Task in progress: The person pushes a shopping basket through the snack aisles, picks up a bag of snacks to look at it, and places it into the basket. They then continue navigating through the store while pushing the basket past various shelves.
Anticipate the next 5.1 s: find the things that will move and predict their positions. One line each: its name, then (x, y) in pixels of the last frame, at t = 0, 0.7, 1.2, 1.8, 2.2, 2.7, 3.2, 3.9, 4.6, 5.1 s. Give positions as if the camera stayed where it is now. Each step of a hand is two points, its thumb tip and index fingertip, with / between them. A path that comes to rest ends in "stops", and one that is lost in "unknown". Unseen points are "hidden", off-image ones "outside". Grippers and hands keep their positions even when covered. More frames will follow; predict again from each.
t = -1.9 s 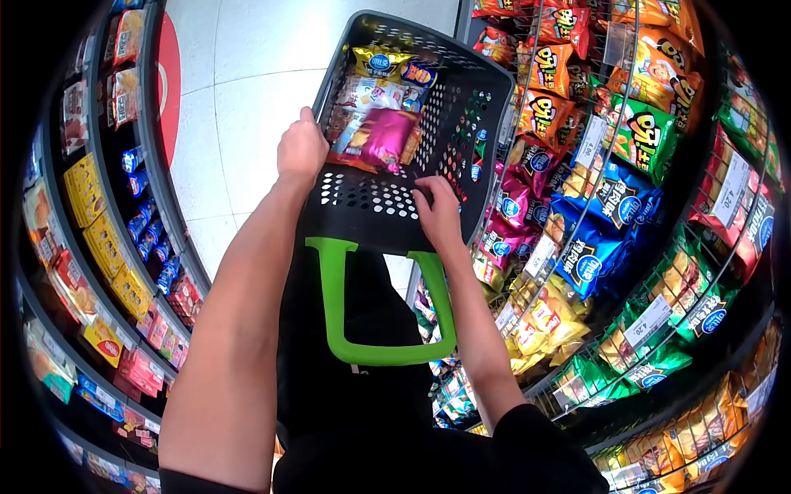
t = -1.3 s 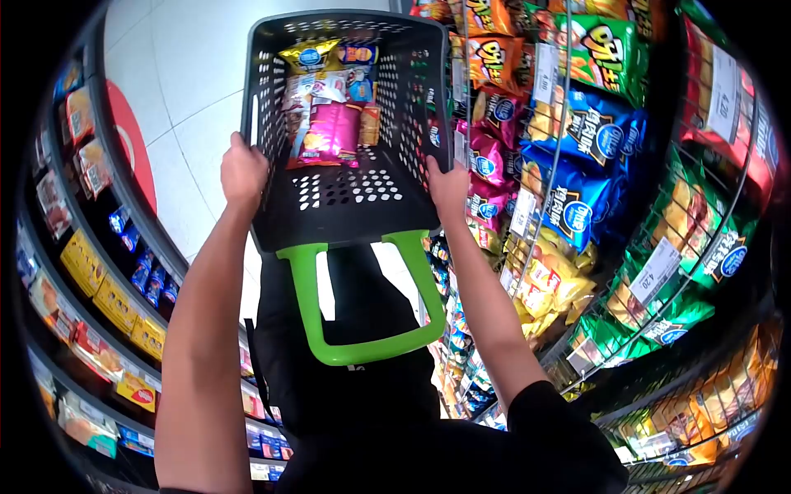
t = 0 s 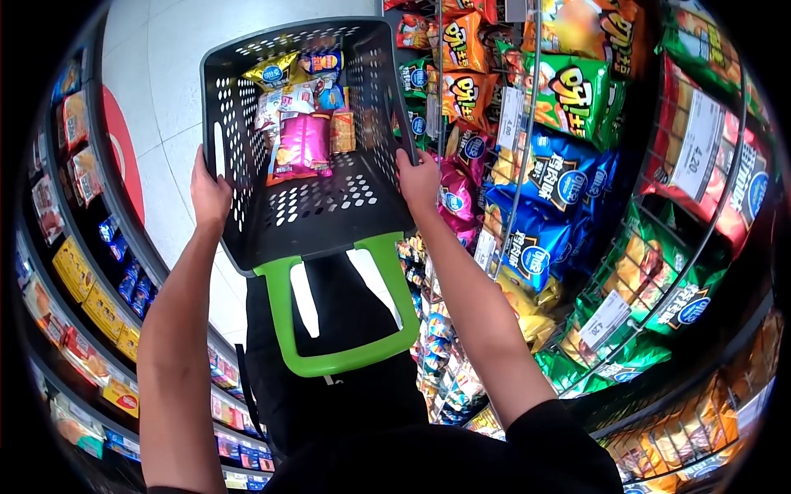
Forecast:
black shopping basket with green handle: (311, 161) (304, 110) (302, 40) outside outside outside outside outside hidden outside
left hand: (217, 176)/(201, 145) (198, 119)/(189, 92) (193, 37)/(191, 16) outside outside unknown
right hand: (400, 152)/(415, 153) (399, 91)/(406, 104) (400, 20)/(405, 37) outside outside outside outside outside outside outside

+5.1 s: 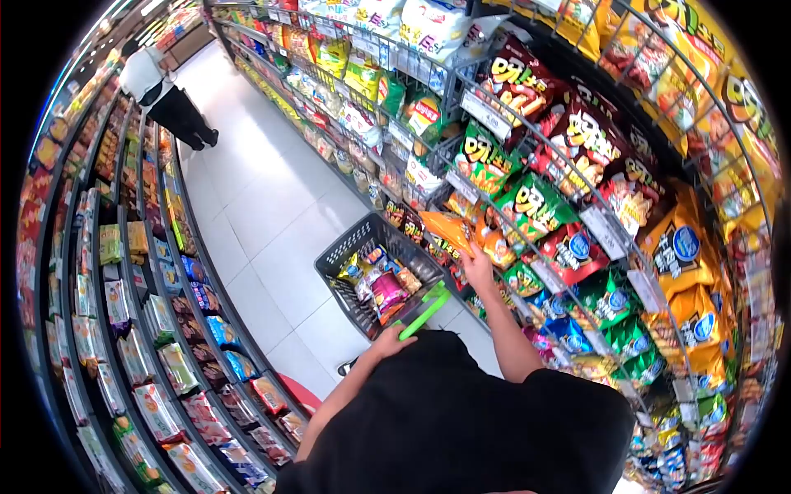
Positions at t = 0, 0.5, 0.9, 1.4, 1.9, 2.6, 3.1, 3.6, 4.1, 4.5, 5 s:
black shopping basket with green handle: (381, 278) (382, 272) (382, 272) (382, 272) (382, 272) (382, 272) (382, 272) (382, 272) (382, 272) (382, 272) (293, 194)
orange snack bag: (450, 230) (405, 296) (385, 314) (386, 303) (384, 312) (390, 308) (389, 295) hidden hidden hidden (307, 207)
left hand: (417, 339)/(408, 333) (408, 311)/(389, 283) (381, 318)/(371, 312) (398, 325)/(383, 316) (381, 327)/(380, 323) (384, 317)/(376, 320) (390, 292)/(395, 298) (422, 297)/(420, 300) (388, 293)/(387, 294) (360, 266)/(359, 267) (305, 239)/(301, 245)
right hand: (461, 250)/(467, 246) (429, 263)/(417, 262) (415, 338)/(400, 312) (409, 316)/(410, 313) (406, 303)/(408, 308) (409, 310)/(407, 312) (403, 299)/(403, 303) (381, 281)/(384, 282) (341, 265)/(346, 267) (312, 230)/(317, 233) (297, 213)/(299, 218)

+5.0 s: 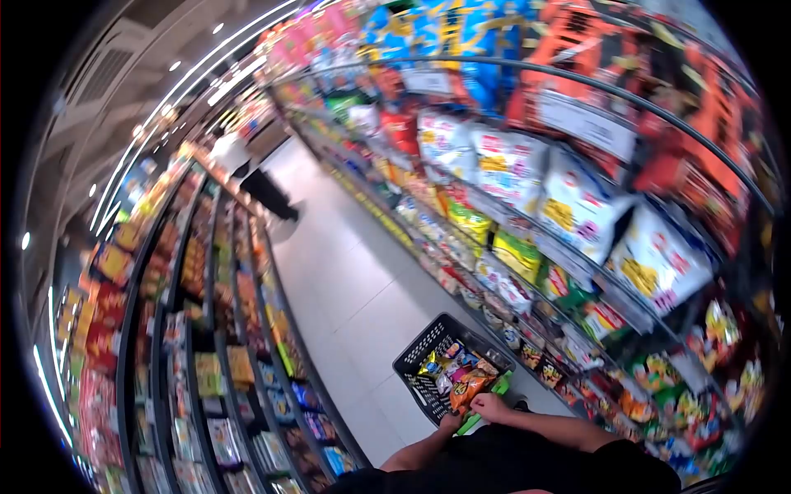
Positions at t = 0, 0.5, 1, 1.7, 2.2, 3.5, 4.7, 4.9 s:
black shopping basket with green handle: (451, 370) (395, 341) (349, 352) (321, 376) (324, 406) (364, 471) outside outside
orange snack bag: (470, 388) (410, 351) (361, 355) (326, 361) (330, 388) (354, 453) (391, 491) outside
left hand: (464, 411)/(457, 413) (421, 365)/(422, 370) (382, 330)/(387, 332) (328, 338)/(329, 343) (198, 288)/(179, 281) (356, 434)/(381, 436) (387, 466)/(410, 459) (400, 474)/(420, 466)
right hand: (469, 408)/(470, 410) (418, 355)/(419, 357) (376, 321)/(380, 323) (326, 336)/(329, 338) (317, 363)/(318, 365) (317, 450)/(312, 455) (349, 484)/(342, 485) (352, 493)/outside

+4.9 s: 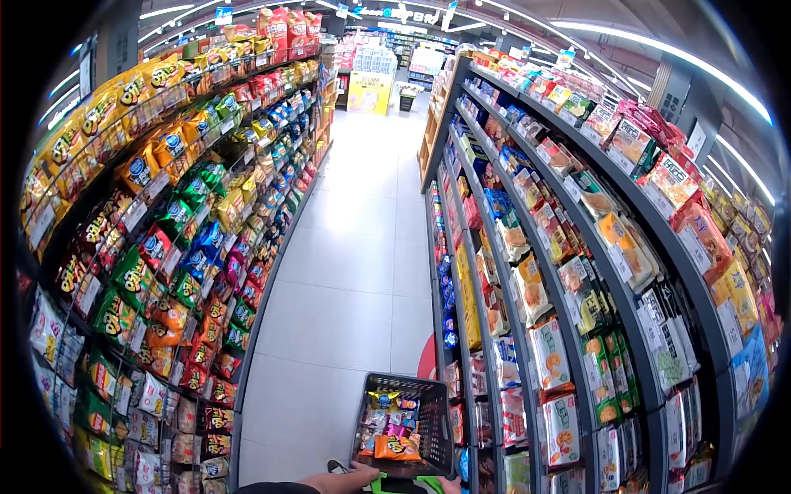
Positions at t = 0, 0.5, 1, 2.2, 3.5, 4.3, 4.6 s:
black shopping basket with green handle: (403, 426) (401, 401) (404, 376) (418, 278) (412, 214) (405, 197) (399, 191)
orange snack bag: (397, 448) (408, 417) (408, 388) (418, 286) (412, 218) (408, 199) (404, 192)
left hand: (372, 469)/(349, 463) (357, 420)/(350, 421) (362, 385)/(356, 385) (392, 283)/(378, 271) (391, 217)/(381, 209) (386, 203)/(379, 198) (384, 198)/(375, 195)
right hand: (436, 474)/(460, 472) (441, 418)/(453, 413) (446, 395)/(452, 393) (449, 292)/(459, 282) (436, 222)/(442, 215) (430, 200)/(432, 195) (423, 191)/(423, 186)

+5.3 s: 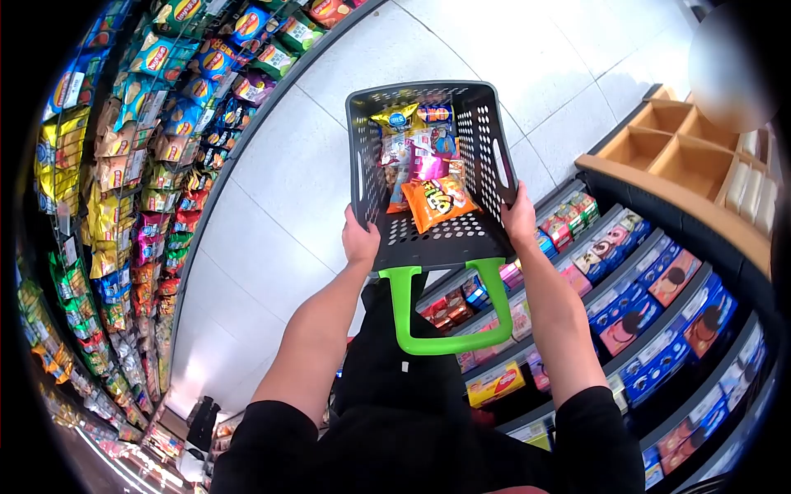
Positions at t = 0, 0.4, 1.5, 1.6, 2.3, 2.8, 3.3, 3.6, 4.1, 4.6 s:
black shopping basket with green handle: (431, 185) (431, 160) (356, 153) (348, 159) (307, 158) (265, 166) (232, 191) (220, 208) (205, 234) (193, 257)
orange snack bag: (439, 201) (438, 174) (376, 144) (366, 148) (315, 149) (271, 159) (235, 181) (220, 196) (204, 225) (193, 251)
left hand: (369, 223)/(351, 203) (368, 209)/(350, 193) (375, 227)/(356, 233) (371, 228)/(353, 234) (334, 211)/(324, 223) (292, 214)/(284, 226) (260, 226)/(258, 238) (248, 235)/(249, 247) (232, 255)/(235, 266) (214, 279)/(217, 294)
right hand: (506, 204)/(520, 182) (508, 176)/(520, 151) (402, 85)/(379, 66) (386, 86)/(360, 71) (315, 87)/(293, 81) (268, 105)/(250, 99) (223, 137)/(210, 136) (206, 157)/(192, 162) (187, 194)/(177, 201) (179, 220)/(170, 224)

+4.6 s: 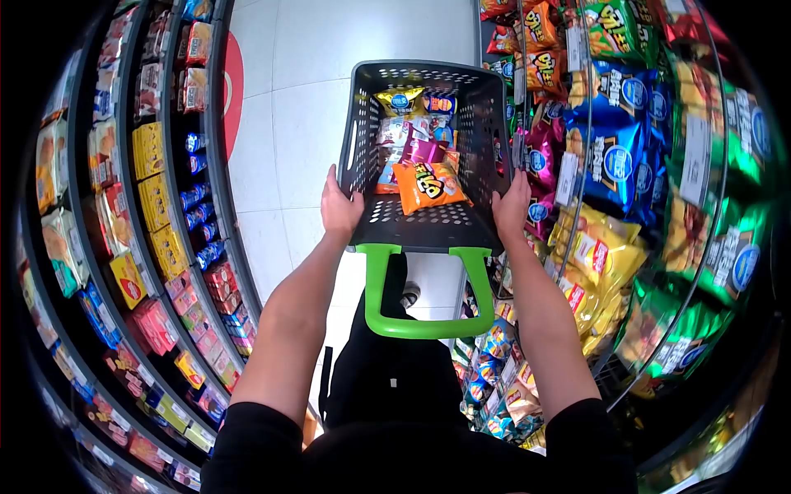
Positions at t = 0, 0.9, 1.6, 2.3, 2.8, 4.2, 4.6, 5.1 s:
black shopping basket with green handle: (426, 167) (427, 16) outside outside outside hidden hidden hidden
orange snack bag: (429, 186) (433, 27) outside outside outside hidden hidden hidden
left hand: (354, 192)/(333, 167) (359, 34)/(339, 18) outside outside outside unknown
right hand: (498, 193)/(519, 170) (504, 36)/(517, 17) outside outside outside unknown

